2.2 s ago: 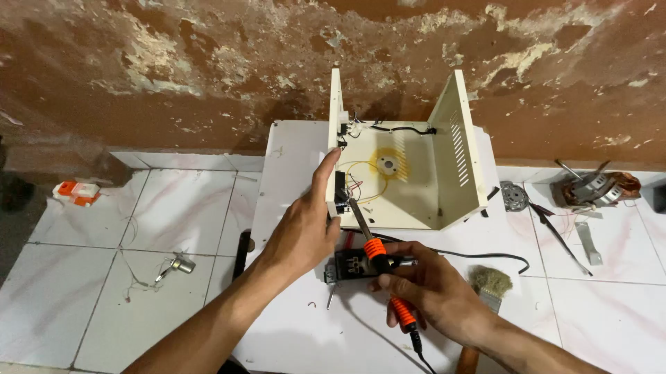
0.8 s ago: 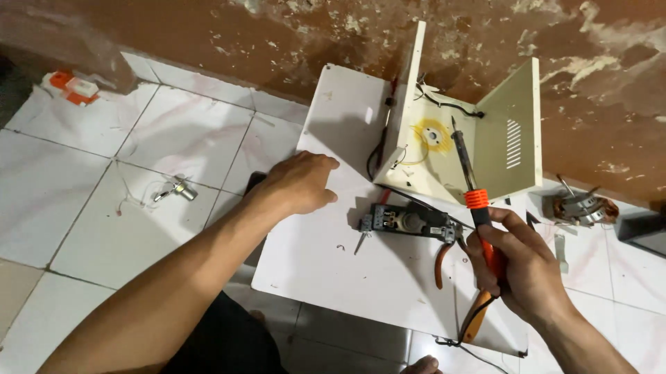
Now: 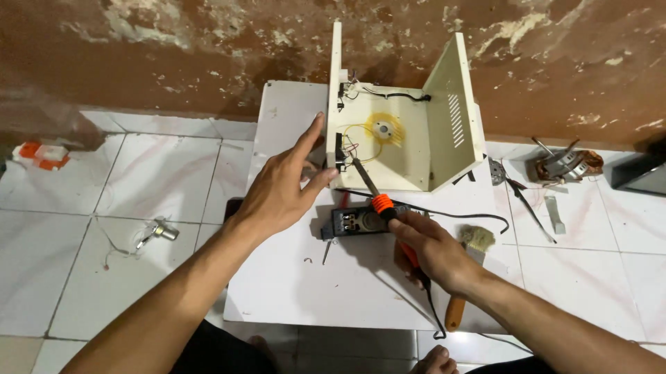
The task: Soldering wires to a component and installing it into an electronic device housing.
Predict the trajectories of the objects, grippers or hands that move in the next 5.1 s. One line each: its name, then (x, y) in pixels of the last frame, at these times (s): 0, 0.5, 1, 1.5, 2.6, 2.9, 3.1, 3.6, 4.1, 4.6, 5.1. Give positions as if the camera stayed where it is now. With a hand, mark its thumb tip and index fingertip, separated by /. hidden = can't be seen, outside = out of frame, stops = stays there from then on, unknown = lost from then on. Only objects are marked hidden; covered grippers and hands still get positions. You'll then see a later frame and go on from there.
orange and black soldering iron: (385, 209) (379, 207) (381, 205) (378, 207) (387, 198) (421, 184) (436, 183) (438, 187) (432, 183) (452, 180) (468, 200)
long black module with round metal center: (362, 221) (362, 221) (362, 221) (362, 221) (362, 221) (362, 221) (377, 217) (385, 244) (382, 250) stops
small black rocker switch: hidden hidden hidden hidden hidden hidden hidden (390, 200) (387, 201) (376, 210) (376, 171)
left hand: (329, 173)/(317, 119) (333, 161)/(335, 114) (331, 162)/(339, 117) (334, 161)/(338, 117) (334, 160)/(341, 114) (353, 195)/(325, 183) (355, 245)/(350, 196) (357, 267)/(355, 232) (368, 219)/(369, 220) (358, 212)/(364, 209) (373, 185)/(370, 158)
right hand: (392, 223)/(386, 225) (384, 223)/(389, 247) (388, 224)/(385, 243) (383, 228)/(377, 240) (395, 221)/(390, 235) (431, 214)/(422, 219) (445, 213)/(434, 219) (448, 216)/(439, 220) (440, 214)/(432, 219) (456, 211)/(454, 211) (470, 227)/(446, 221)

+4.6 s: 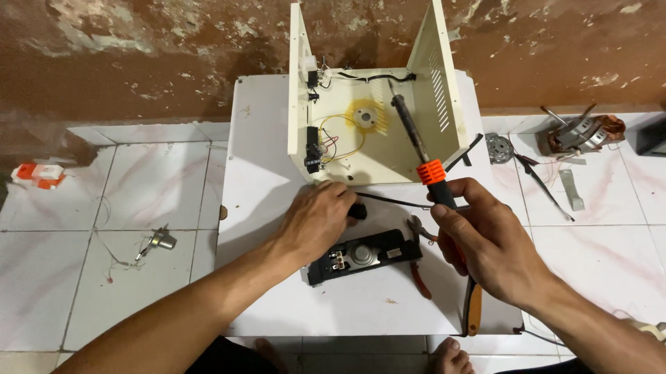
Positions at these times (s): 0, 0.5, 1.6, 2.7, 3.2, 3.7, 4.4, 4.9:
orange and black soldering iron: (432, 173) (448, 196) (417, 219) (411, 210) (403, 216) (403, 216) (401, 216) (408, 213)
small black rocker switch: (357, 211) (317, 180) (311, 177) (326, 185) stops
left hand: (341, 213)/(348, 209) (329, 192)/(321, 163) (324, 188)/(306, 166) (342, 201)/(325, 173) (344, 200)/(327, 175) (343, 202)/(325, 178) (343, 201)/(325, 179) (340, 197)/(319, 176)
right hand: (438, 208)/(436, 207) (452, 225)/(427, 219) (425, 242)/(416, 241) (413, 239)/(405, 223) (404, 246)/(409, 220) (406, 249)/(409, 213) stops

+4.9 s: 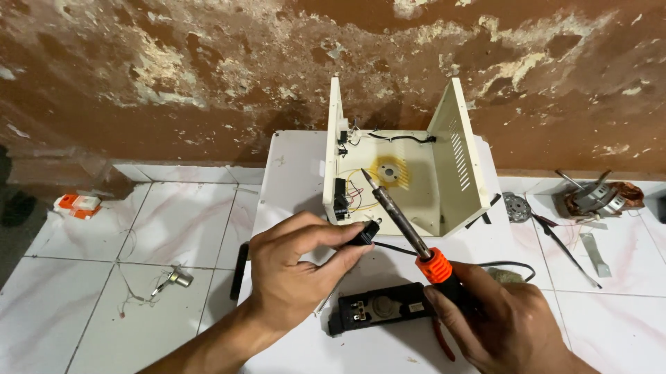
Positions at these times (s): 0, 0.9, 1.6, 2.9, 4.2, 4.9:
small black rocker switch: (365, 234) (366, 236) (367, 236) (365, 236) (334, 207) (332, 205)
left hand: (373, 246)/(356, 225) (374, 249)/(357, 229) (373, 251)/(358, 230) (372, 249)/(354, 230) (336, 218)/(323, 204) (336, 216)/(324, 197)

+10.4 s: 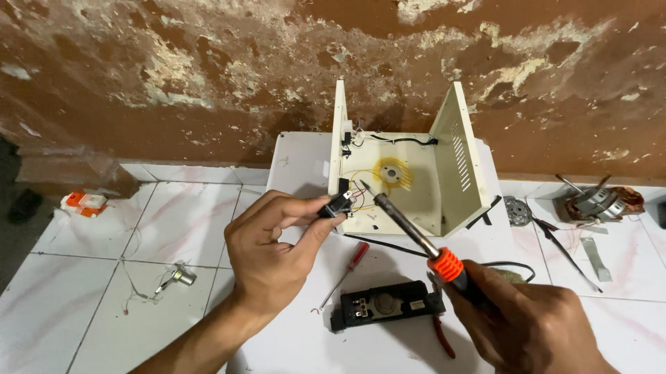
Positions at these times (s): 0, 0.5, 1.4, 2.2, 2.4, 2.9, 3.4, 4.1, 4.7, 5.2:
orange and black soldering iron: (446, 265) (446, 271) (438, 272) (437, 270) (437, 269) (432, 265) stops
small black rocker switch: (335, 206) (315, 186) (336, 202) (367, 232) stops
left hand: (338, 218)/(324, 204) (311, 190)/(310, 169) (323, 200)/(338, 188) (353, 225)/(366, 226) (356, 226)/(368, 229) (356, 225)/(366, 228) stops
right hand: (451, 296)/(458, 259) (453, 301)/(455, 267) (448, 303)/(447, 260) (450, 295)/(447, 268) (450, 295)/(445, 264) (439, 294)/(441, 257) (436, 297)/(442, 257) stops

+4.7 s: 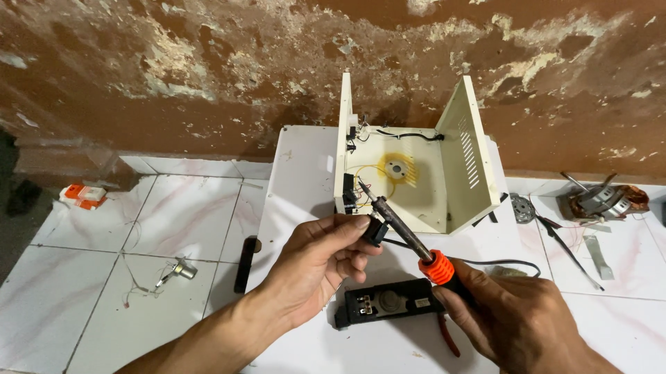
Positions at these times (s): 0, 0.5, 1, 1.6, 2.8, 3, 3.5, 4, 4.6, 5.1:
orange and black soldering iron: (437, 268) (437, 268) (436, 270) (432, 271) (432, 266) (435, 265) (453, 251) (437, 264) (446, 254) (449, 269)
small black rocker switch: (375, 231) (375, 232) (375, 234) (376, 233) (368, 227) (369, 226) (365, 223) (368, 226) (362, 219) (342, 198)
left hand: (363, 224)/(370, 227) (364, 226)/(369, 230) (364, 227)/(368, 230) (364, 226)/(370, 227) (356, 222)/(363, 224) (356, 221)/(364, 226) (352, 218)/(364, 216) (355, 220)/(363, 223) (350, 214)/(357, 218) (330, 194)/(337, 190)
right hand: (440, 298)/(447, 257) (439, 300)/(450, 254) (437, 301)/(448, 256) (438, 302)/(446, 257) (435, 294)/(450, 259) (437, 292)/(449, 261) (447, 281)/(465, 239) (439, 291)/(451, 256) (444, 279)/(464, 246) (455, 300)/(469, 262)

